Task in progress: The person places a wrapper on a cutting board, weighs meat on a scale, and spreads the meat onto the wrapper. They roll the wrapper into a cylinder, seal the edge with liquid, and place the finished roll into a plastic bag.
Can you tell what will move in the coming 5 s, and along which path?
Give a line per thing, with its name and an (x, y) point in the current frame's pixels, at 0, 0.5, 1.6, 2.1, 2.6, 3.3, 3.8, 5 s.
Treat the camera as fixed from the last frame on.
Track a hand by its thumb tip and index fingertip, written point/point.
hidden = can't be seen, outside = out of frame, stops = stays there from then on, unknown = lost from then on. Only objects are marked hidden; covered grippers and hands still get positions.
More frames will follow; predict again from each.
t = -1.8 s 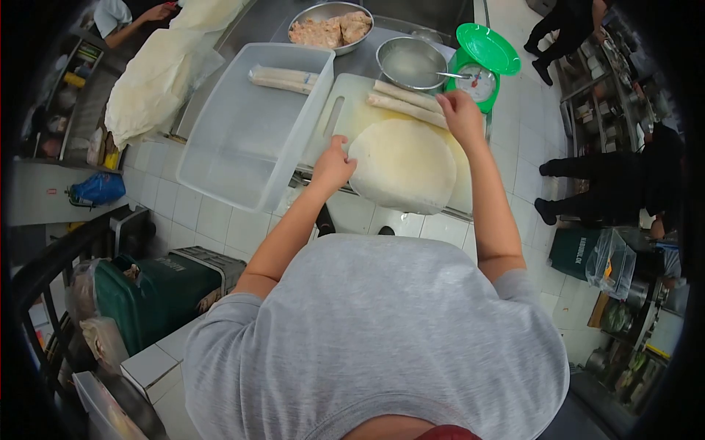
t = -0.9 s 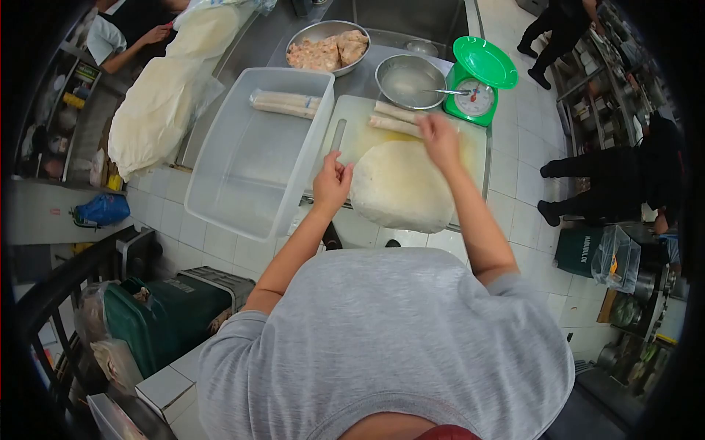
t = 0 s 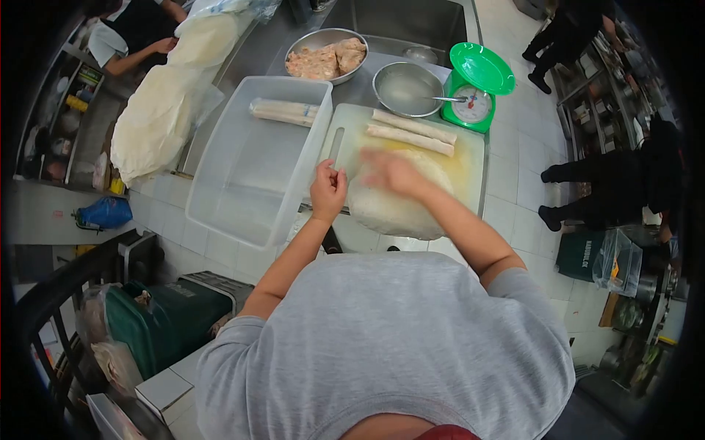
portion of pink minced meat: hidden hidden hidden (342, 56) (353, 20) (487, 66) stops
right hand: (366, 174)/(371, 148) (363, 200)/(358, 182) (391, 98)/(402, 79) (342, 60)/(341, 42) (352, 23)/(353, 19) (374, 41)/(383, 30) (333, 58)/(335, 58) (494, 34)/(491, 35)

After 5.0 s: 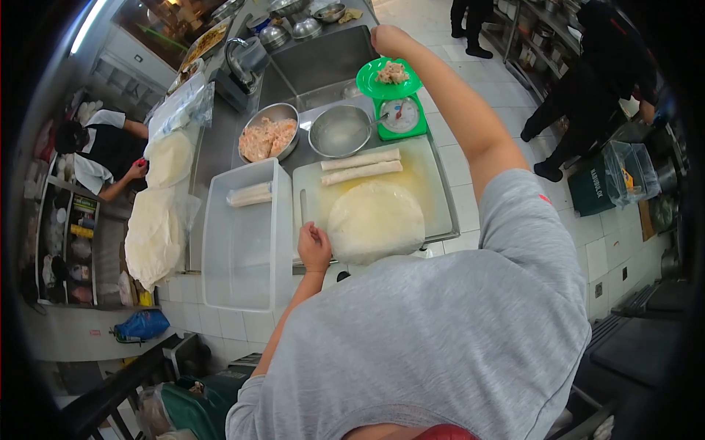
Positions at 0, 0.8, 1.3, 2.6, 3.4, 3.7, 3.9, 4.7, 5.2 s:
portion of pink minced meat: (391, 74) (391, 74) (391, 74) (391, 74) (391, 74) (391, 74) (390, 76) (356, 194) (361, 235)
left hand: (320, 230)/(313, 223) (319, 229)/(313, 223) (320, 230)/(314, 224) (320, 229)/(315, 224) (320, 229)/(314, 224) (319, 230)/(314, 224) (319, 230)/(314, 224) (318, 228)/(311, 223) (368, 249)/(359, 221)
right hand: (376, 44)/(375, 46) (384, 60)/(397, 53) (396, 48)/(401, 51) (384, 41)/(391, 45) (251, 102)/(252, 99) (302, 78)/(312, 72) (367, 69)/(384, 59) (356, 205)/(352, 192) (369, 232)/(365, 226)

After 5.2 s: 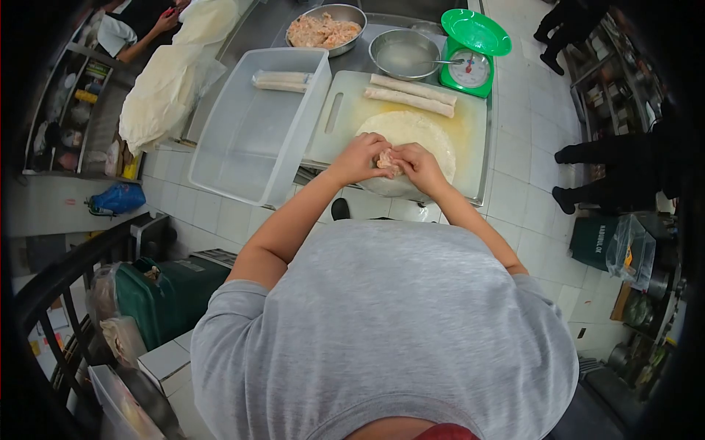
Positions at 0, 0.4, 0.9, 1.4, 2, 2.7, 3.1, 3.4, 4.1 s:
portion of pink minced meat: (388, 161) (389, 163) (386, 158) (380, 157) (373, 153) (382, 155) (390, 160) (397, 160) (412, 163)
left hand: (389, 177)/(392, 146) (385, 168)/(389, 152) (381, 171)/(385, 150) (372, 158)/(373, 143) (363, 156)/(365, 145) (378, 160)/(382, 148) (384, 169)/(389, 154) (389, 164)/(393, 153) (409, 171)/(409, 159)
right hand: (398, 161)/(395, 153) (397, 164)/(401, 161) (394, 167)/(392, 152) (389, 157)/(393, 151) (376, 156)/(378, 150) (387, 162)/(387, 149) (401, 167)/(403, 156) (408, 168)/(410, 160) (426, 175)/(424, 164)

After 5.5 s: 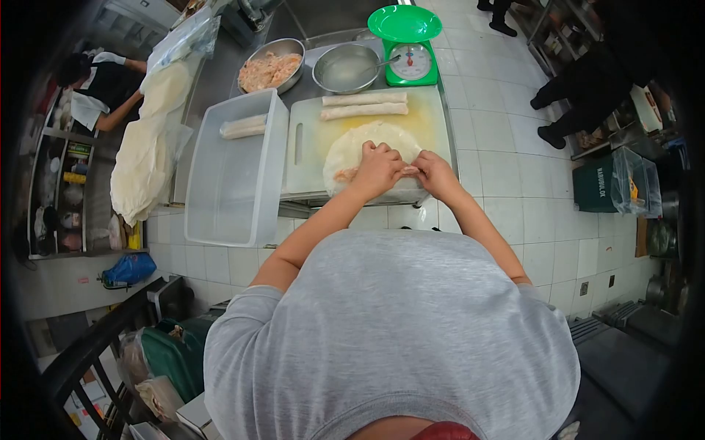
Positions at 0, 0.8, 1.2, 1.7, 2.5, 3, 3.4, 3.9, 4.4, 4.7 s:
portion of pink minced meat: (383, 173) (383, 174) (368, 172) (357, 174) (365, 173) (360, 173) (373, 174) (380, 170) stops
left hand: (407, 179)/(403, 169) (418, 185)/(413, 155) (345, 188)/(339, 168) (347, 181)/(342, 169) (324, 179)/(323, 174) (328, 181)/(326, 166) (365, 182)/(361, 166) (386, 176)/(382, 169) (403, 182)/(399, 168) (382, 194)/(372, 163)
right hand: (414, 175)/(413, 169) (427, 171)/(428, 165) (400, 176)/(400, 169) (374, 177)/(375, 172) (335, 181)/(339, 176) (379, 187)/(373, 164) (387, 177)/(387, 168) (393, 178)/(393, 165) (412, 178)/(412, 161) (409, 182)/(409, 163)

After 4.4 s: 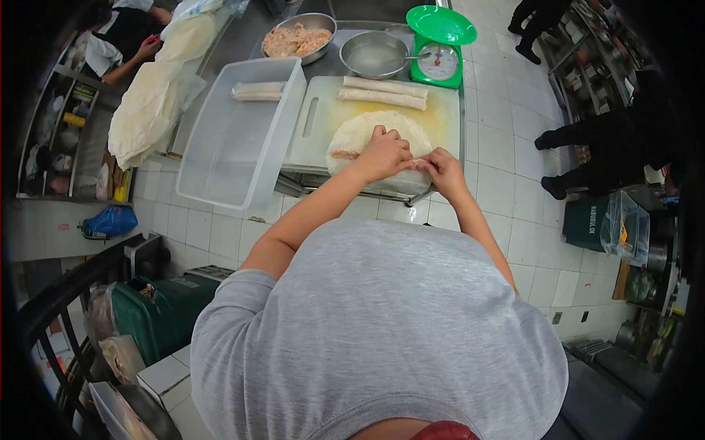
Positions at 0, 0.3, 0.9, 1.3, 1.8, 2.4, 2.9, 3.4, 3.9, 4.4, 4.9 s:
round pale spring roll wrapper: (378, 148) (378, 148) (380, 157) (386, 146) (390, 132) (383, 141) (382, 144) (384, 146) (382, 147) (377, 148) (376, 138)
left hand: (410, 173)/(408, 160) (387, 181)/(384, 148) (350, 192)/(358, 182) (358, 150)/(357, 146) (372, 117)/(367, 110) (370, 164)/(368, 147) (382, 168)/(382, 155) (358, 169)/(355, 155) (374, 171)/(374, 159) (344, 163)/(341, 154) (366, 155)/(365, 138)
right hand: (418, 172)/(421, 156) (416, 175)/(420, 157) (413, 204)/(406, 174) (415, 180)/(417, 170) (384, 152)/(387, 143) (399, 163)/(403, 150) (390, 166)/(392, 154) (414, 173)/(419, 160) (394, 172)/(396, 159) (404, 167)/(407, 154) (385, 149)/(385, 139)

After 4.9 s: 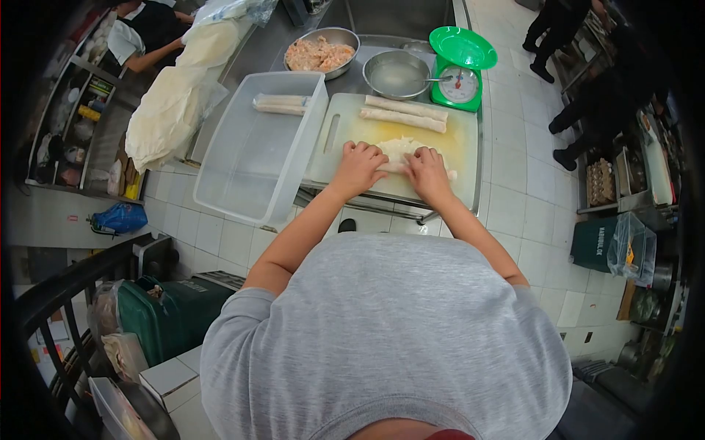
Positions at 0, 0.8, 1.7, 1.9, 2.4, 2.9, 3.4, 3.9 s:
round pale spring roll wrapper: (397, 159) (400, 142) (382, 152) (373, 140) (357, 132) (336, 124) (337, 118) (339, 118)
left hand: (386, 176)/(386, 159) (396, 145)/(396, 134) (368, 116)/(379, 117) (365, 107)/(376, 109) (341, 99)/(367, 88) (313, 89)/(341, 72) (310, 82)/(339, 61) (309, 82)/(340, 61)
right hand: (405, 171)/(405, 161) (407, 146)/(408, 137) (388, 143)/(377, 149) (378, 146)/(369, 130) (385, 130)/(374, 106) (391, 97)/(406, 88) (352, 114)/(338, 101) (358, 117)/(350, 107)

